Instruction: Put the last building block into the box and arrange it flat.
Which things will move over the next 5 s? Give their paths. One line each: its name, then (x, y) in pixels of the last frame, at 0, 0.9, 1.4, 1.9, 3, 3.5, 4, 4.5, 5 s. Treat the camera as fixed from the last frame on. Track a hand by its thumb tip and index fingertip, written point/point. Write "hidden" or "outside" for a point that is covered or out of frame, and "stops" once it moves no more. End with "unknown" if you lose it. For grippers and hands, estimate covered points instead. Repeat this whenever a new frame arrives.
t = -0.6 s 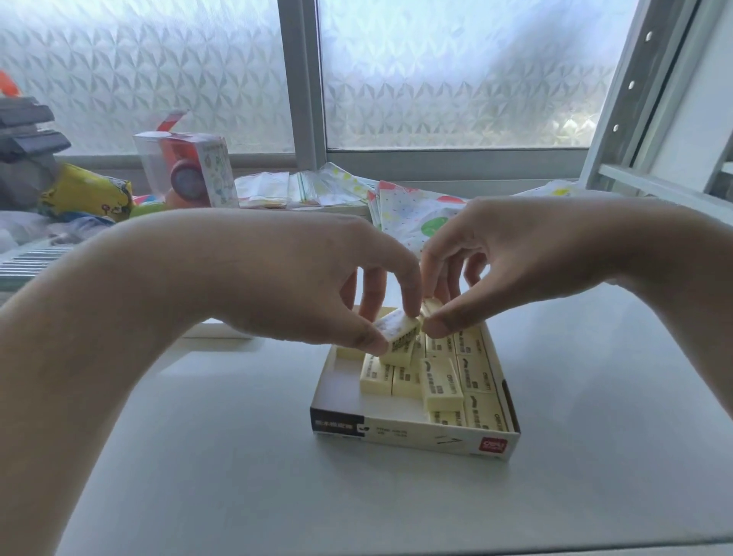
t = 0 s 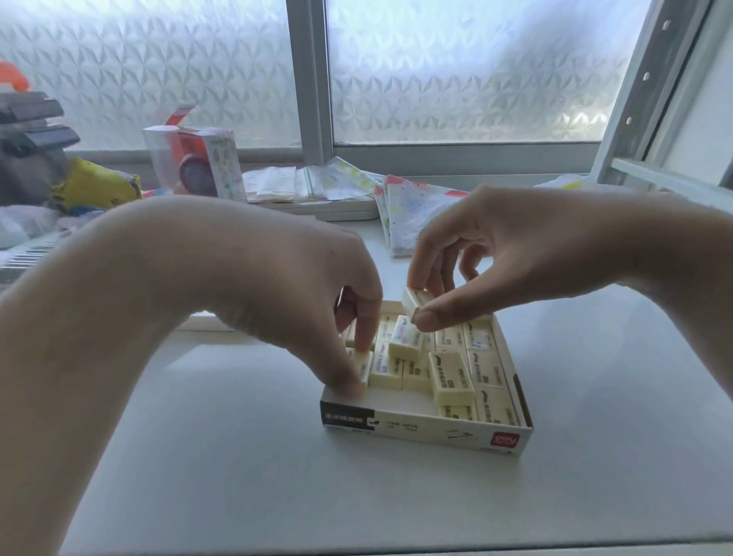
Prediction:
cream eraser block: (357, 367) (347, 348) stops
cream eraser block: (407, 337) (407, 337) (405, 333) (361, 381) (338, 383) stops
cream eraser block: (451, 376) (451, 376) (451, 376) (451, 376) (451, 376) (415, 382) (381, 388) (381, 394) (372, 387)
cream eraser block: (419, 305) (438, 303) (455, 330) (456, 332) (452, 338) (459, 358) (453, 335) (438, 363) (439, 375)
left hand: (388, 393)/(398, 335) (429, 363)/(436, 298) (446, 370)/(435, 318) (393, 399)/(401, 373) (483, 375)/(479, 339) unknown
right hand: (413, 322)/(413, 309) (428, 330)/(423, 305) (446, 352)/(442, 325) (448, 364)/(442, 328) (447, 368)/(449, 337) (443, 371)/(437, 340) (443, 367)/(443, 332) (436, 395)/(437, 359) (423, 421)/(425, 368)

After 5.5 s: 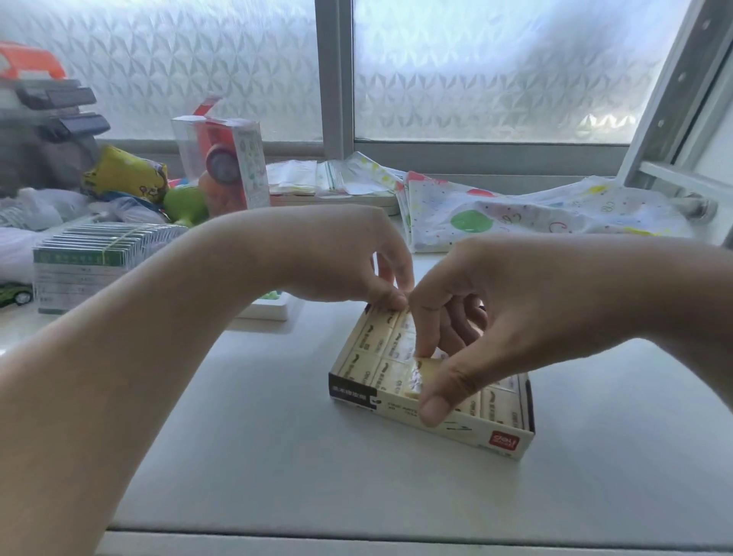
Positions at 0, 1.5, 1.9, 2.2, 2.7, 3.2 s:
shallow cardboard box of blocks: (433, 376) (433, 368) (434, 358) (436, 356) (432, 331) (432, 310)
left hand: (410, 300)/(417, 300) (405, 301)/(400, 307) (441, 340)/(431, 289) unknown
right hand: (410, 432)/(412, 378) (440, 302)/(427, 301) (434, 309)/(442, 303) (479, 377)/(415, 281) (489, 377)/(438, 250) (477, 363)/(458, 266)

